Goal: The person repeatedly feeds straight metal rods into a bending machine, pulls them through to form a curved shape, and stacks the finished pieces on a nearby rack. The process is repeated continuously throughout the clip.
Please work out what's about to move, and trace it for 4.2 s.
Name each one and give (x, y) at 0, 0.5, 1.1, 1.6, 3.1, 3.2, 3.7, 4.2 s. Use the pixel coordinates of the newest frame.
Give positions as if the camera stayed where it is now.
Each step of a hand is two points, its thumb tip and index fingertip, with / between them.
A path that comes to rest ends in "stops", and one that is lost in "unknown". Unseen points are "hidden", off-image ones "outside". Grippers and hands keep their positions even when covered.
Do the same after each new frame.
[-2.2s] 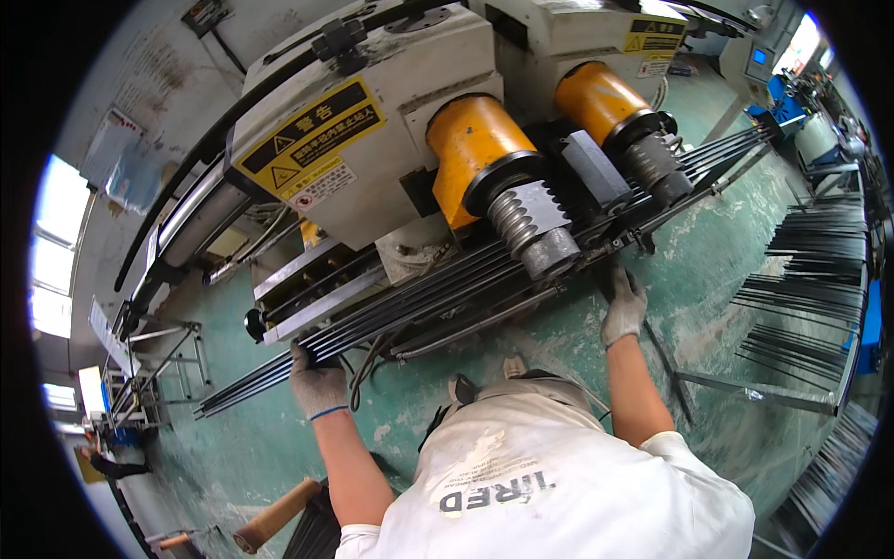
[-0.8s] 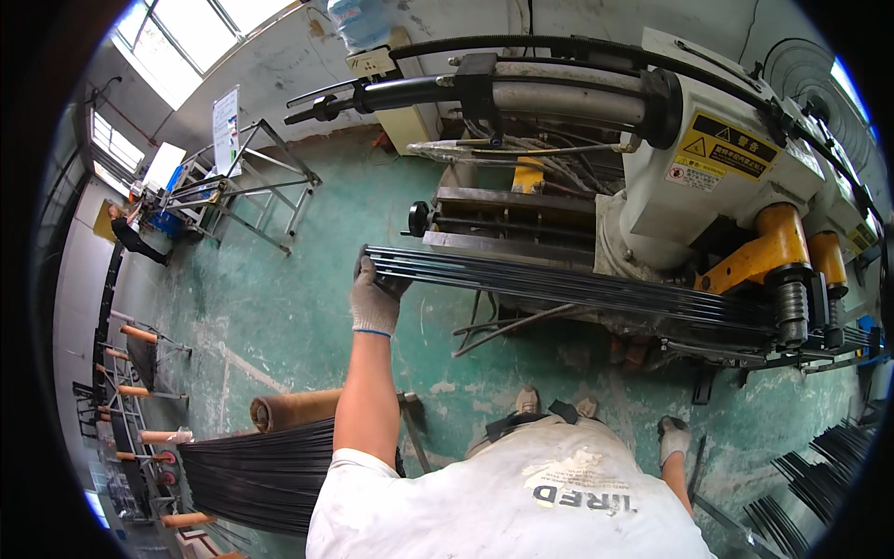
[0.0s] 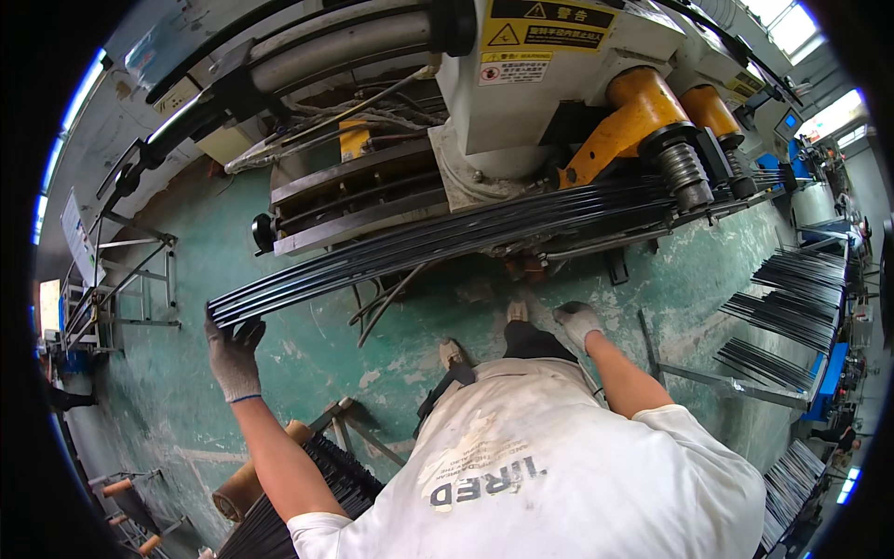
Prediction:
bundle of black metal rods: (538, 217) (607, 194) (607, 194) (607, 194) (776, 168) (761, 169) (742, 152) (733, 151)
left hand: (206, 322)/(214, 302) (352, 332)/(378, 330) (445, 285)/(442, 263) (358, 275)/(381, 252) outside (754, 16)/outside (744, 11)/outside (734, 2)/outside
right hand: (555, 312)/(559, 313) (594, 283)/(596, 281) (610, 290)/(610, 293) (675, 278)/(673, 281) unknown

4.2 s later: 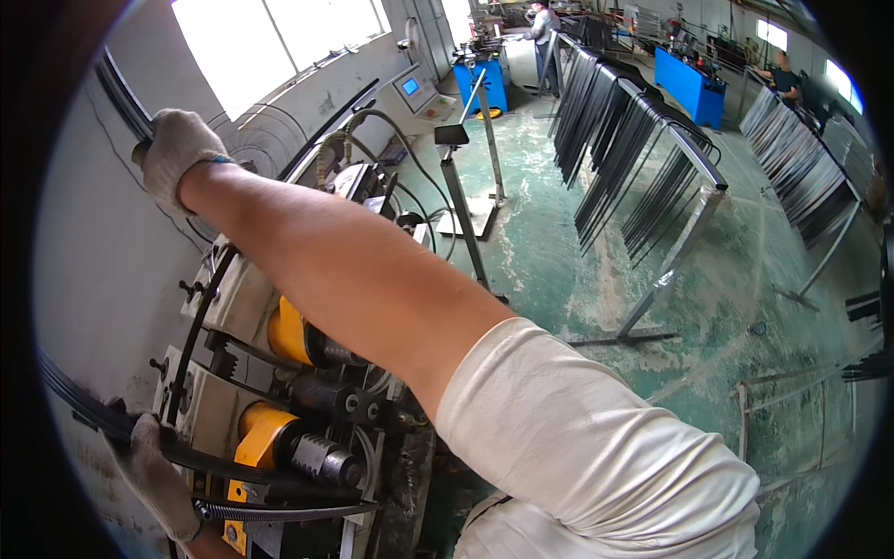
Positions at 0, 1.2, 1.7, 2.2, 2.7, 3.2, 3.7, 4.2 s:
bundle of black metal rods: (272, 481) (280, 478) (341, 436) (352, 427) (455, 519) outside hidden hidden
left hand: (143, 421)/(122, 399) (138, 429)/(143, 426) (147, 449)/(145, 437) (146, 443)/(141, 435) unknown
right hand: (141, 158)/(158, 155) (264, 230)/(266, 215) (378, 364)/(374, 364) (387, 377)/(381, 381) (423, 409)/(416, 407) outside unknown

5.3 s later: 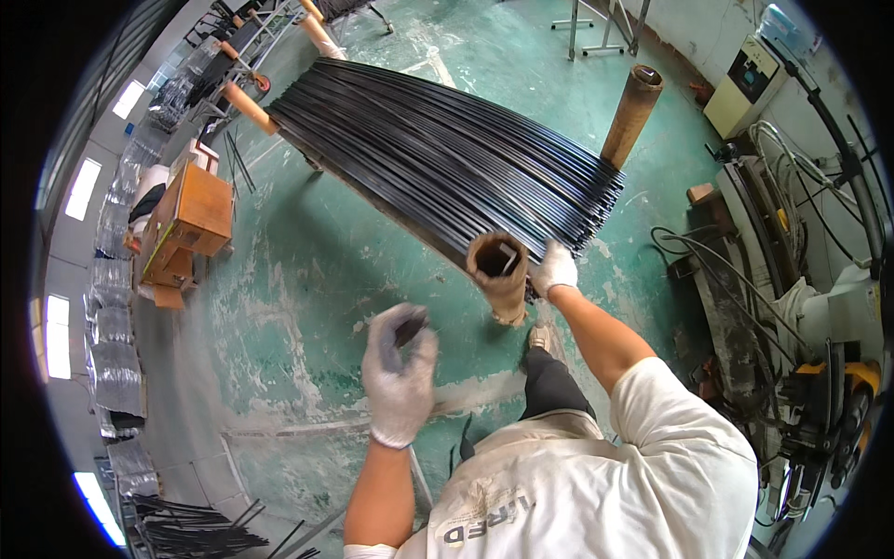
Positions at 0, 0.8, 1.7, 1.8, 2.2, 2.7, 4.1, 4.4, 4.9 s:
bundle of black metal rods: hidden hidden (445, 171) (455, 174) (540, 269) (711, 422) (831, 419) (826, 410) (819, 395)
left hand: (429, 331)/(412, 311) (518, 246)/(512, 230) (547, 250)/(548, 232) (588, 283)/(596, 264) (561, 313)/(563, 314) (645, 305)/(656, 317) (831, 243)/(831, 252) (821, 235)/(818, 242) (814, 275)/(812, 282)
right hand: (526, 266)/(549, 240) (517, 263)/(524, 248) (528, 247)/(538, 240) (546, 250)/(559, 245) (706, 420)/(719, 414) (747, 486)/(753, 484) (824, 465)/(819, 465) (826, 465)/(824, 457) (824, 459)/(824, 449)

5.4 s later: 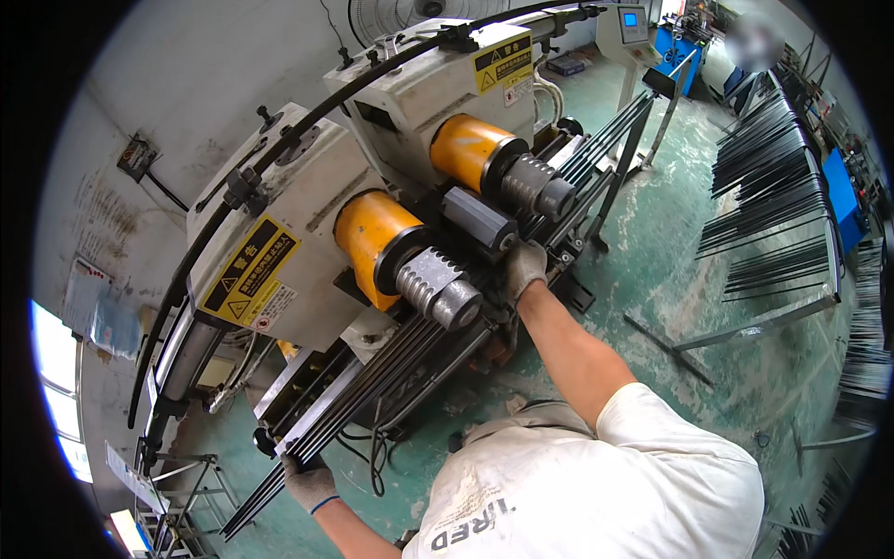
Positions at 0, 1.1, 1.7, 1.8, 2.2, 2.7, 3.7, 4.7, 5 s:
bundle of black metal rods: (426, 335) (432, 335) (290, 446) (277, 460) (265, 474) (266, 473) (418, 338) (418, 338) (433, 320)
left hand: (278, 451)/(282, 441) (312, 421)/(317, 406) (249, 505)/(249, 494) (243, 515)/(244, 505) (239, 511)/(240, 498) (234, 511)/(237, 494) (347, 483)/(357, 467) (312, 462)/(327, 449) (283, 473)/(299, 453)
right hand: (514, 229)/(499, 226) (549, 279)/(552, 278) (556, 342)/(555, 344) (546, 358)/(545, 359) (530, 365)/(532, 363) (519, 378)/(519, 376) (538, 340)/(546, 335) (559, 310)/(560, 306) (543, 244)/(541, 239)

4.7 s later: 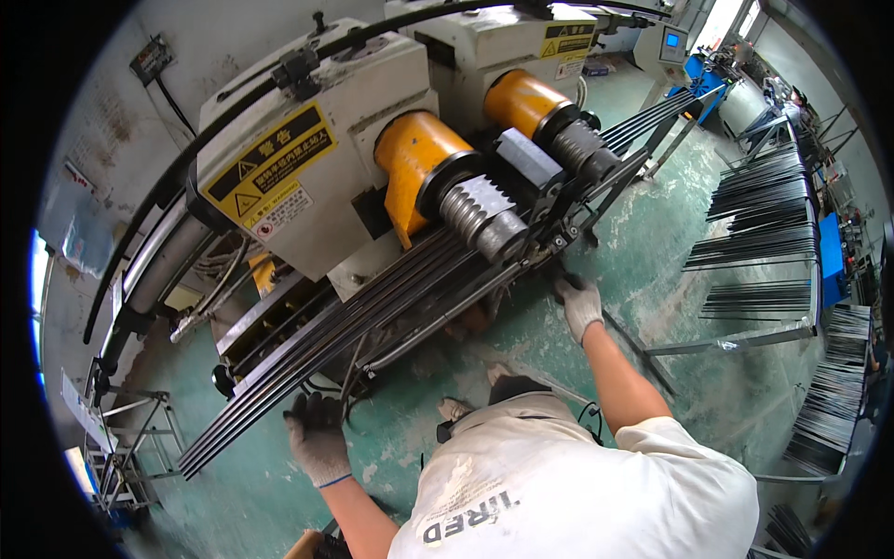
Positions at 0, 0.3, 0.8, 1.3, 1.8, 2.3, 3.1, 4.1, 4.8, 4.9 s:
bundle of black metal rods: (440, 270) (449, 262) (453, 250) (437, 228) (459, 247) (452, 241) (460, 251) (531, 209) (523, 215) (518, 215)
left hand: (285, 412)/(303, 398) (252, 422)/(272, 400) (132, 382)/(137, 348) (205, 77)/(202, 71) outside outside outside (420, 19)/(343, 10) (376, 63)/(409, 43) (379, 58)/(401, 33)
right hand: (559, 280)/(558, 277) (563, 208)/(556, 206) (547, 175)/(540, 175) (532, 168)/(529, 158) (534, 166)/(530, 158) (534, 167)/(533, 159) (533, 167)/(530, 159) (523, 208)/(513, 193) (526, 201)/(519, 190) (526, 200)/(519, 190)

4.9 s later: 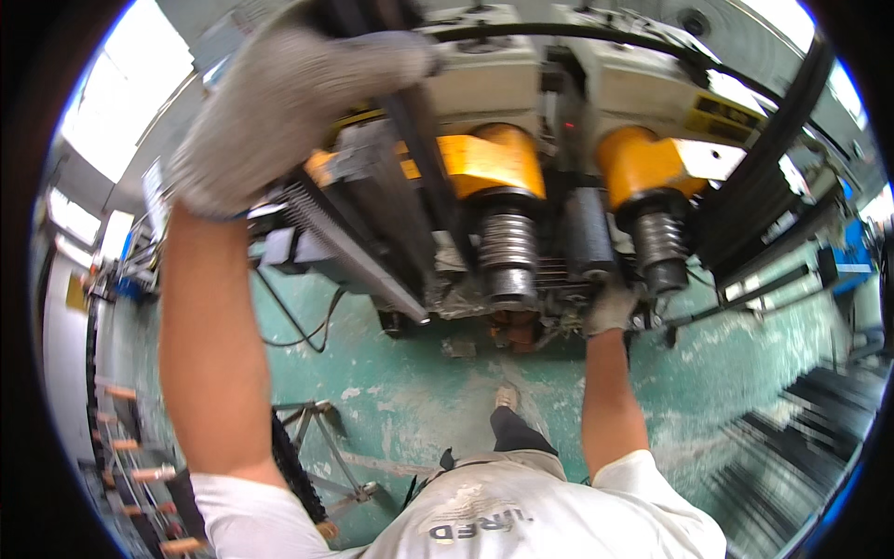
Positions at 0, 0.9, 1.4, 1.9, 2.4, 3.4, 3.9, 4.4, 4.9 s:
bundle of black metal rods: (556, 277) (364, 548) outside hidden hidden hidden hidden hidden hidden
left hand: (385, 81)/(417, 57) outside unknown
right hand: (605, 267)/(608, 254) (388, 424)/(390, 408) outside unknown

